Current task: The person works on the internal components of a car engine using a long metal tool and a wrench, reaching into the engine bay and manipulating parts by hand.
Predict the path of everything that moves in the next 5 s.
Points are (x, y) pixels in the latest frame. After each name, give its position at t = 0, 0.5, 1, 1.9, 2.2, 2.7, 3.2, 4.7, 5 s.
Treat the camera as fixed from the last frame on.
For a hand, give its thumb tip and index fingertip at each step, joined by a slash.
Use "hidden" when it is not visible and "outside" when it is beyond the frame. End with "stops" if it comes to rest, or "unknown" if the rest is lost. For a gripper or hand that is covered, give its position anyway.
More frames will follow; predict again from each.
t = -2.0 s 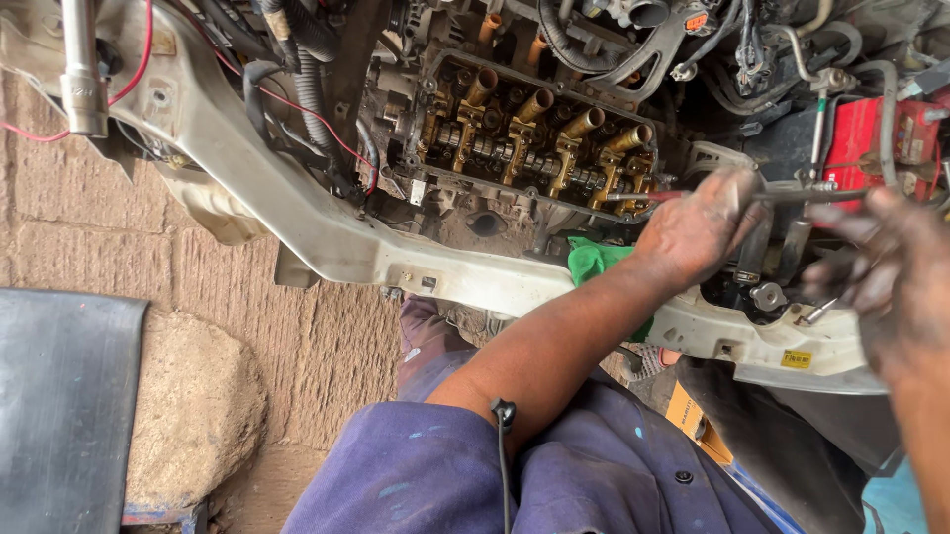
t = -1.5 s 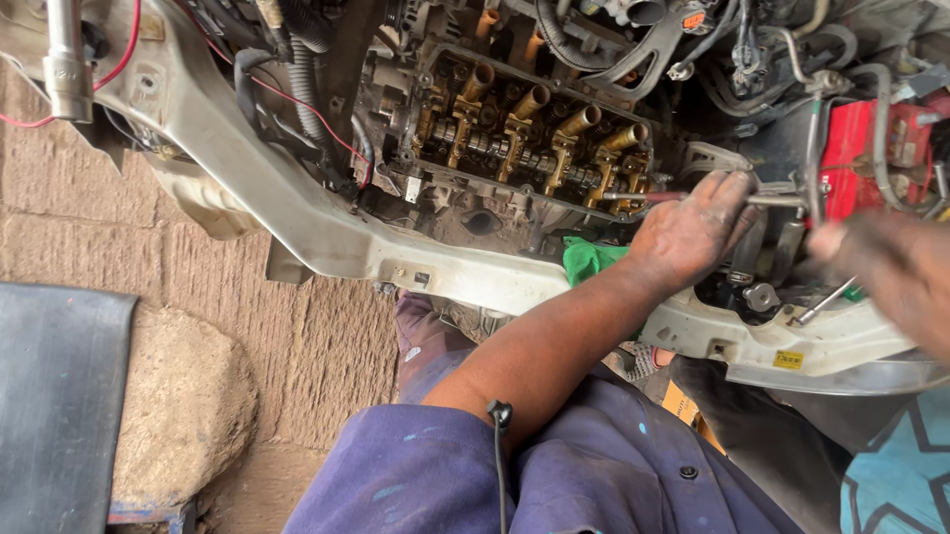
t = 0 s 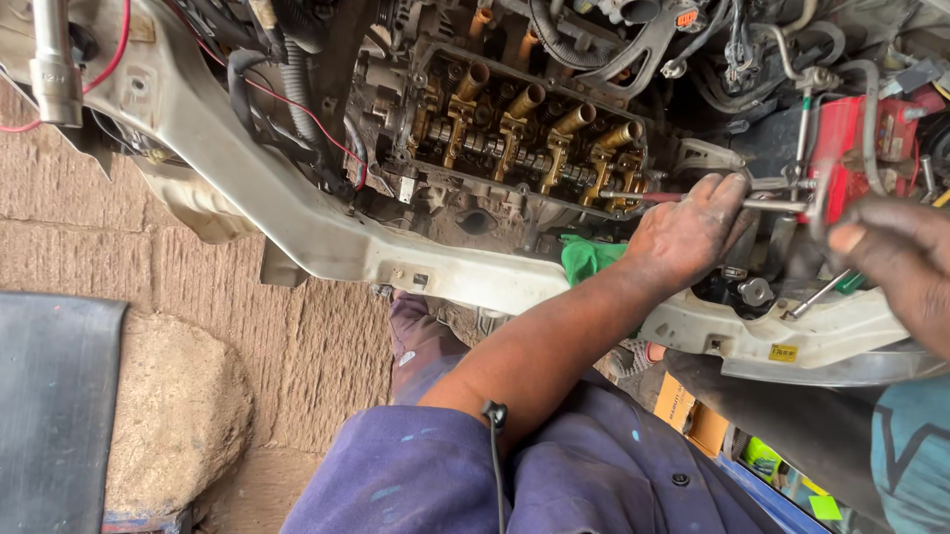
T-handle socket wrench with red band: (720, 202) (726, 207) (681, 168) (671, 137) (672, 143) (673, 152) (674, 153) (672, 203) (673, 200)
left hand: (746, 221)/(741, 190) (767, 227)/(756, 197) (721, 190)/(712, 157) (709, 148)/(703, 117) (709, 146)/(701, 117) (719, 161)/(713, 134) (726, 163)/(723, 132) (716, 219)/(709, 198) (721, 221)/(710, 194)
right hand: (826, 233)/(808, 243) (915, 217)/(870, 248) (833, 198)/(819, 190) (720, 218)/(694, 162) (797, 194)/(785, 162) (817, 163)/(797, 128) (797, 179)/(801, 159) (763, 257)/(784, 255) (776, 233)/(790, 233)

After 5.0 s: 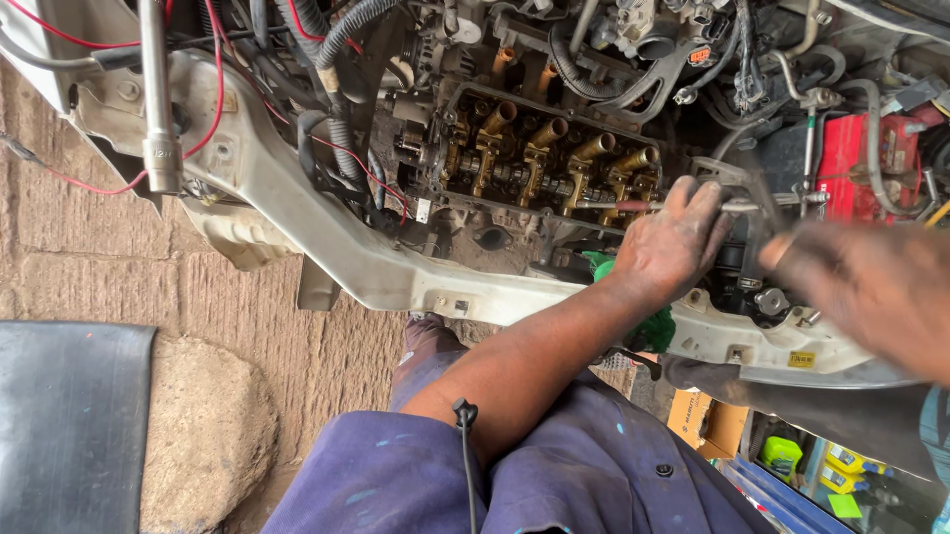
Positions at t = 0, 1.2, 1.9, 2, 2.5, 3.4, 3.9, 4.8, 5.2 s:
T-handle socket wrench with red band: (683, 206) (684, 208) (680, 192) (654, 180) (639, 174) (634, 160) (631, 151) (645, 153) (646, 151)
left hand: (731, 225)/(718, 198) (738, 221)/(730, 190) (743, 219)/(737, 184) (716, 200)/(707, 170) (698, 192)/(689, 162) (698, 168)/(686, 150) (704, 154)/(688, 134) (711, 162)/(695, 145) (712, 157)/(697, 137)
right hand: (786, 235)/(799, 235) (768, 262)/(777, 265) (796, 197)/(814, 163) (757, 184)/(784, 148) (723, 192)/(749, 159) (724, 176)/(750, 127) (728, 140)/(724, 140) (771, 156)/(771, 168) (758, 166)/(764, 190)

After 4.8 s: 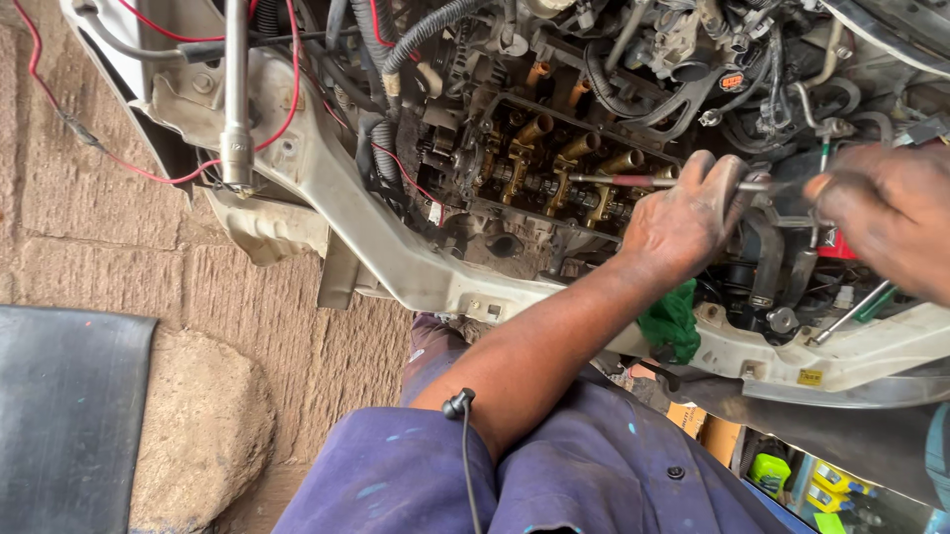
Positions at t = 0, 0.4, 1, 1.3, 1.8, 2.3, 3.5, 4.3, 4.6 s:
T-handle socket wrench with red band: (686, 182) (686, 180) (700, 197) (691, 228) (674, 218) (666, 212) (665, 206) (670, 206) (680, 202)
left hand: (751, 196)/(735, 178) (753, 191)/(737, 171) (772, 225)/(764, 185) (759, 260)/(748, 227) (742, 243)/(729, 217) (734, 234)/(725, 199) (742, 217)/(722, 194) (741, 221)/(729, 194) (763, 219)/(749, 183)
right hand: (815, 195)/(812, 207) (798, 204)/(801, 226) (861, 191)/(861, 240) (823, 235)/(803, 260) (771, 238)/(803, 186) (739, 286)/(742, 250) (804, 213)/(821, 215) (788, 225)/(788, 229) (889, 173)/(865, 204)

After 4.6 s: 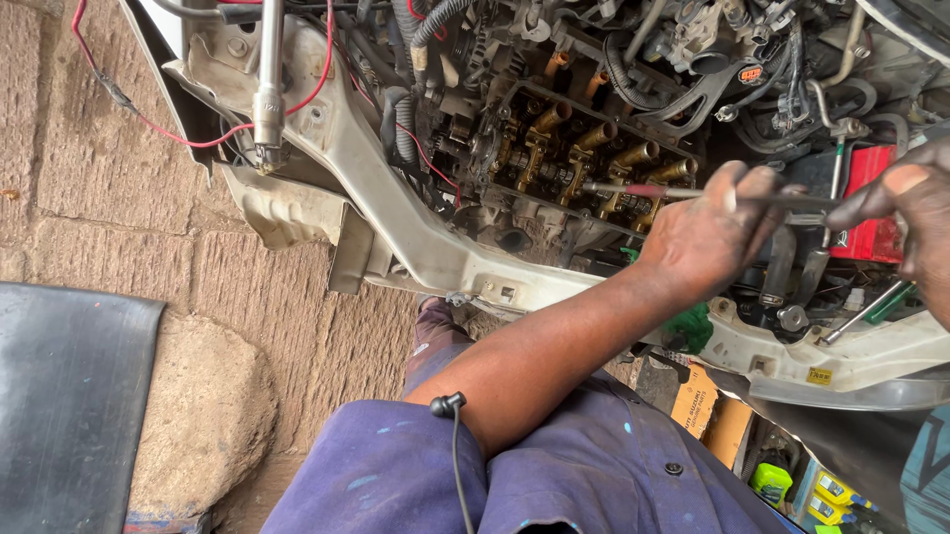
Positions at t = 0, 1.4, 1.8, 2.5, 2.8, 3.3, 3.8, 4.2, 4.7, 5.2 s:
T-handle socket wrench with red band: (701, 196) (658, 141) (652, 140) (657, 142) (657, 139) (658, 140) (690, 150) (643, 179) (638, 178) (633, 177)
left hand: (784, 214)/(771, 179) (727, 148)/(710, 108) (730, 151)/(714, 110) (735, 150)/(712, 111) (726, 148)/(713, 108) (721, 153)/(706, 113) (764, 167)/(754, 139) (715, 189)/(697, 173) (697, 197)/(688, 164) (701, 192)/(683, 166)
right hand: (909, 173)/(882, 203) (781, 164)/(785, 169) (764, 144)/(761, 148) (754, 121)/(757, 140) (765, 152)/(764, 161) (771, 158)/(771, 157) (859, 142)/(839, 172) (816, 156)/(791, 184) (729, 216)/(736, 225) (737, 193)/(754, 221)

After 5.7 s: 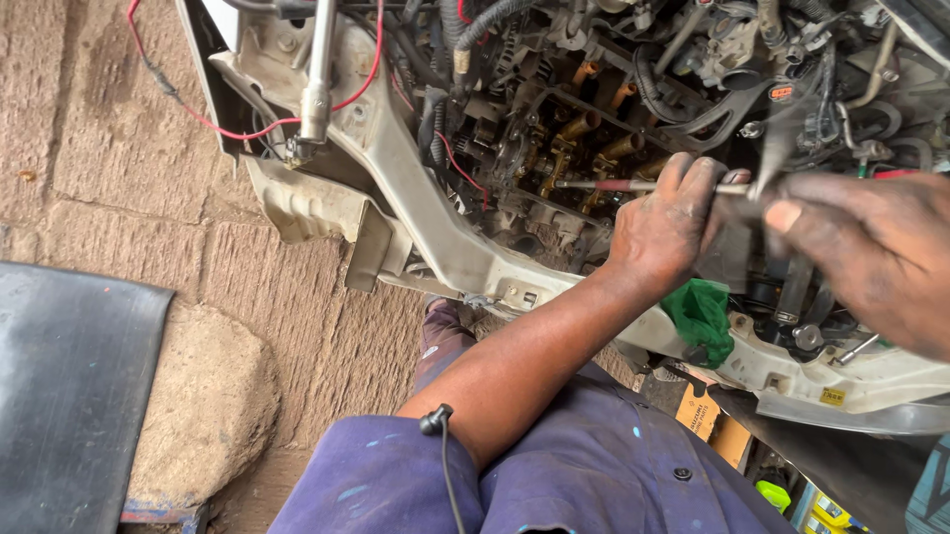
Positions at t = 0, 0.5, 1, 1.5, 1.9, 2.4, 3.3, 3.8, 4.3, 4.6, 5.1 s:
T-handle socket wrench with red band: (665, 187) (670, 186) (669, 180) (642, 138) (621, 141) (615, 128) (625, 132) (625, 123) (622, 128) (625, 173) (612, 172)
left hand: (738, 199)/(714, 165) (735, 198)/(717, 173) (738, 187)/(720, 170) (704, 143)/(681, 124) (682, 150)/(664, 127) (679, 128)/(659, 107) (686, 129)/(667, 103) (686, 121)/(663, 98) (691, 128)/(673, 100) (696, 181)/(676, 158) (674, 183)/(657, 161)
right hand: (768, 210)/(751, 206) (781, 211)/(768, 227) (829, 208)/(820, 239) (749, 161)/(750, 158) (709, 175)/(727, 164) (716, 152)/(734, 138) (749, 154)/(746, 173) (783, 121)/(785, 125) (782, 126)/(766, 141) (756, 145)/(745, 164) (685, 229)/(703, 217)

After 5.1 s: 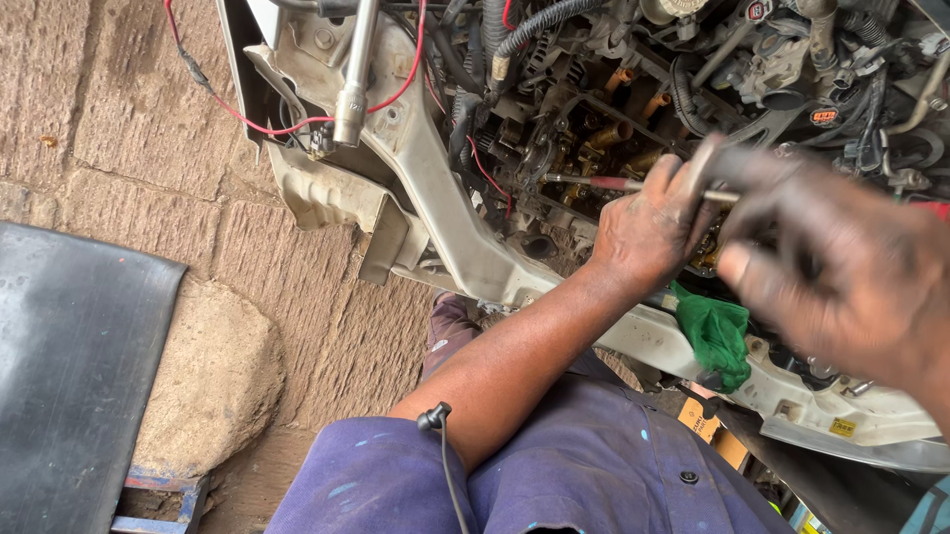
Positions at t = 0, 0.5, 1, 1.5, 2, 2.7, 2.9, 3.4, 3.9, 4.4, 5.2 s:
T-handle socket wrench with red band: (659, 188) (661, 186) (659, 171) (657, 177) (657, 177) (659, 180) (661, 175) (661, 175) (667, 185) (686, 176) (676, 158)
left hand: (720, 204)/(704, 180) (723, 190)/(703, 172) (710, 182)/(695, 157) (710, 188)/(702, 146) (709, 181)/(692, 158) (716, 182)/(698, 159) (714, 178)/(699, 160) (717, 177)/(693, 159) (718, 189)/(696, 170) (746, 196)/(730, 163) (735, 176)/(716, 138)
right hand: (739, 256)/(757, 244) (764, 239)/(767, 242) (802, 196)/(812, 210) (740, 269)/(745, 242) (818, 197)/(816, 186) (769, 247)/(766, 231) (757, 229)/(753, 213) (752, 264)/(750, 261) (784, 194)/(774, 206) (810, 205)/(802, 224) (745, 217)/(770, 180)

